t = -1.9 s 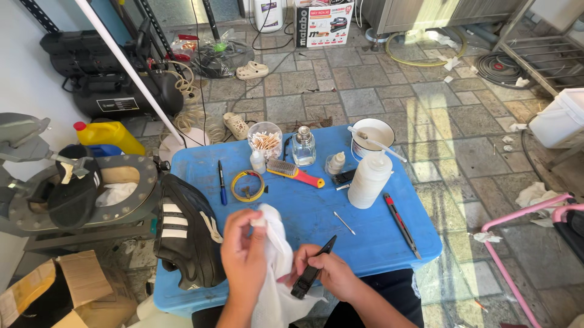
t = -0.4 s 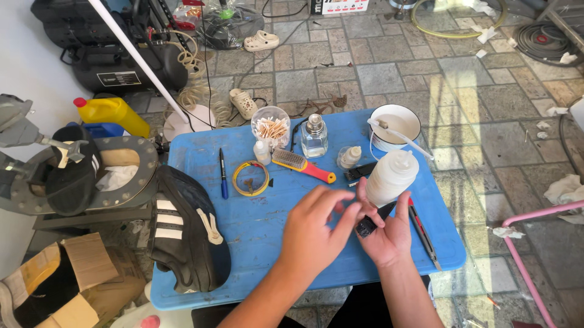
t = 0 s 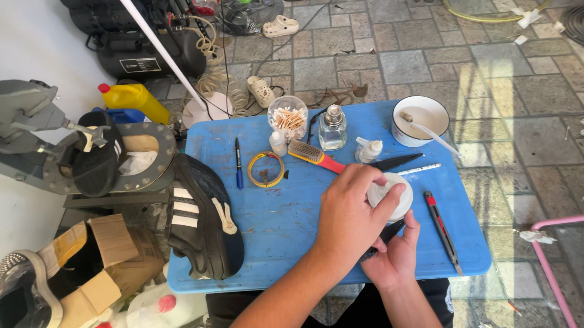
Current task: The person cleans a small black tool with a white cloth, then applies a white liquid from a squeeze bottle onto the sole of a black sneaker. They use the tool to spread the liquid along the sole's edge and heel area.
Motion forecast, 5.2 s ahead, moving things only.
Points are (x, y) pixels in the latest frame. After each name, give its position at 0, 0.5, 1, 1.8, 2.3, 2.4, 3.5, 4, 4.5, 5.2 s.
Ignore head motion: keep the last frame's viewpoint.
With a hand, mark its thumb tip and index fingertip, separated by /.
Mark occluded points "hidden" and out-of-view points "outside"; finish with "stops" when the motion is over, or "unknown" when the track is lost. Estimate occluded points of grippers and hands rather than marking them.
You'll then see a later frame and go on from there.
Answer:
white cloth: hidden outside outside outside outside (207, 310) (269, 308) outside outside outside
small black brush tool: (383, 239) (370, 267) (308, 280) (236, 307) (294, 300) (308, 301) (361, 297) (411, 287) (427, 232) (349, 277)
large white squeeze bottle: (391, 196) (332, 241) (313, 249) (258, 289) (298, 292) (311, 296) (344, 294) (381, 278) (402, 208) (397, 210)
left hand: (402, 190)/(380, 182) (322, 239)/(316, 229) (263, 262)/(258, 258) (87, 314)/(61, 311) outside/(193, 317) (248, 323)/(238, 299) (295, 280)/(294, 265) outside/(172, 318) (126, 303)/(119, 318) (182, 250)/(160, 253)
right hand: (410, 210)/(377, 200) (335, 281)/(356, 228) (275, 287)/(293, 239) outside/(213, 281) outside/(271, 278) outside/(283, 279) (328, 324)/(333, 269) (370, 301)/(374, 256) (380, 225)/(399, 205) (325, 271)/(320, 272)

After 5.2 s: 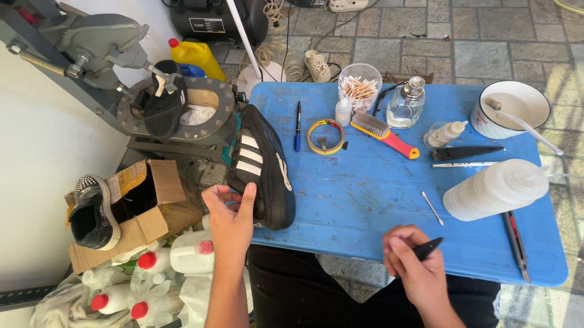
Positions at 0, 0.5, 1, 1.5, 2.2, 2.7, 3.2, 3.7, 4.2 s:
small black brush tool: (423, 251) (367, 250) (399, 235) (435, 223) (456, 233) (482, 238) (467, 227) (463, 227) (461, 229)
large white squeeze bottle: (495, 190) (495, 190) (495, 190) (495, 190) (495, 190) (480, 207) (455, 197) (449, 196) (448, 200)
black sneaker with white stripes and cream sole insert: (263, 168) (262, 190) (352, 220) (367, 218) (364, 205) (365, 206) (362, 205) (361, 205) hidden
left hand: (253, 187)/(229, 187) (226, 221)/(217, 212) (319, 225)/(326, 205) (373, 276)/(348, 193) (355, 252)/(338, 193) (358, 253)/(337, 199) (354, 250)/(330, 195) (352, 250)/(329, 195) unknown
right hand: (395, 240)/(389, 240) (347, 241)/(332, 232) (387, 214)/(379, 216) (404, 223)/(418, 224) (531, 226)/(441, 184) (512, 225)/(480, 203) (446, 206)/(457, 192) (438, 206)/(448, 197) (437, 209)/(449, 195)

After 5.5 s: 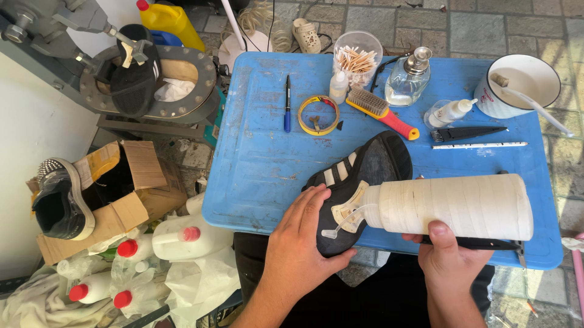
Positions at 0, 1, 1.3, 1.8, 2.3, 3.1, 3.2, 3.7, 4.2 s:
small black brush tool: (470, 243) (428, 228) (429, 239) (468, 219) (466, 225) (397, 221) (394, 228) (396, 228) (397, 222)
large white squeeze bottle: (450, 207) (421, 194) (442, 194) (504, 172) (495, 170) stops
right hand: (435, 221)/(447, 197) (466, 197)/(422, 184) (489, 193)/(437, 178) (532, 185)/(462, 174) (489, 209)/(450, 207) (371, 215)/(393, 204) (366, 221)/(389, 212) (366, 222)/(389, 212) (368, 217)/(391, 208)

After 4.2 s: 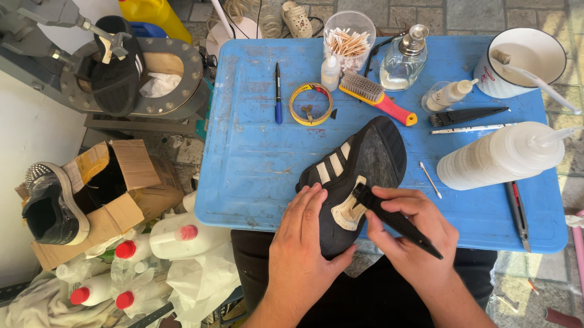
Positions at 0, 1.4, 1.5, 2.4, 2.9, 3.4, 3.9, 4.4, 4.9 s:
small black brush tool: (397, 220) (395, 232) (408, 220) (403, 199) (411, 196) (402, 213) (404, 226) (408, 226) (434, 226)
right hand: (366, 215)/(390, 204) (366, 224)/(387, 212) (375, 220)/(399, 206) (369, 208)/(393, 185) (380, 202)/(404, 181) (372, 216)/(397, 201) (372, 231)/(394, 213) (383, 235)/(400, 211) (425, 230)/(424, 213)

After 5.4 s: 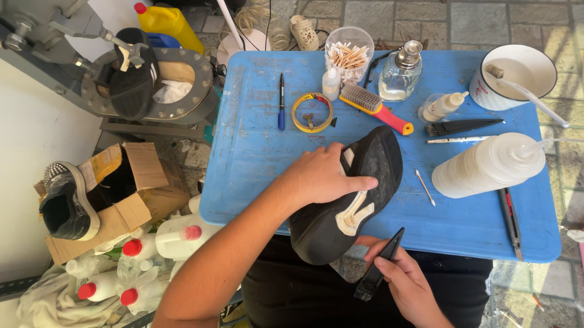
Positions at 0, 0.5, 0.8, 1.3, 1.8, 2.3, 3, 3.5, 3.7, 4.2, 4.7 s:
small black brush tool: (381, 264) (459, 244) (466, 236) (452, 204) (474, 209) (463, 196) (463, 201) (462, 203) (460, 202) (466, 209) (470, 214)
large white squeeze bottle: (488, 166) (488, 166) (488, 166) (495, 164) (462, 178) (448, 168) (447, 171) (445, 172) (443, 172) (445, 178) (447, 183)
black sneaker with white stripes and cream sole insert: (349, 195) (339, 193) (319, 182) (334, 179) (328, 171) stops
left hand: (374, 183)/(337, 151) (332, 181)/(301, 151) (307, 168)/(286, 149) (330, 161)/(292, 136) (321, 153)/(289, 120) stops
right hand: (382, 259)/(371, 258) (461, 245)/(464, 233) (535, 207)/(456, 191) (517, 175)/(441, 161) (483, 183)/(464, 174) (446, 173)/(454, 159) (445, 177)/(451, 167) (444, 179)/(450, 167) (443, 180)/(447, 168) (446, 186)/(450, 173) (449, 190)/(458, 170)

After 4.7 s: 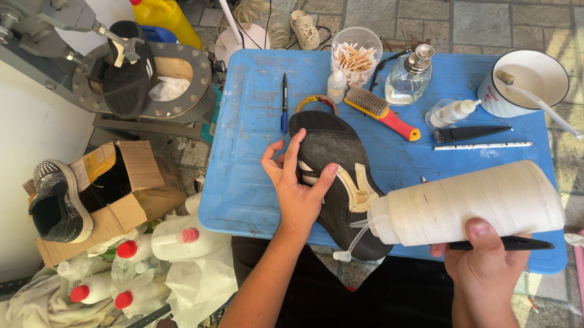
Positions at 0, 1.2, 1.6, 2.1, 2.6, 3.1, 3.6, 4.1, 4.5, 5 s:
small black brush tool: (496, 244) (508, 257) (517, 263) (501, 251) (466, 245) (474, 234) (491, 225) (451, 216) (435, 218) (433, 219)
large white squeeze bottle: (466, 205) (476, 219) (488, 225) (485, 216) (482, 196) (504, 171) (503, 166) stops
black sneaker with white stripes and cream sole insert: (339, 185) (343, 186) (343, 187) (344, 188) (343, 190) (345, 190) (339, 198) (338, 190) (342, 181) (343, 180)
left hand: (337, 167)/(303, 134) (340, 168)/(306, 134) (340, 169)/(302, 133) (337, 169)/(301, 133) (336, 171)/(299, 135) (340, 172)/(283, 127) (355, 193)/(274, 138) (352, 183)/(291, 132) (357, 175)/(298, 126) (358, 175)/(300, 126)
right hand: (475, 218)/(481, 195) (493, 233)/(490, 215) (502, 238)/(500, 215) (521, 221)/(490, 210) (504, 189)/(462, 185) (519, 195)/(449, 193) (525, 220)/(488, 217) (428, 217)/(435, 206) (413, 216)/(420, 209) (408, 216)/(415, 212)

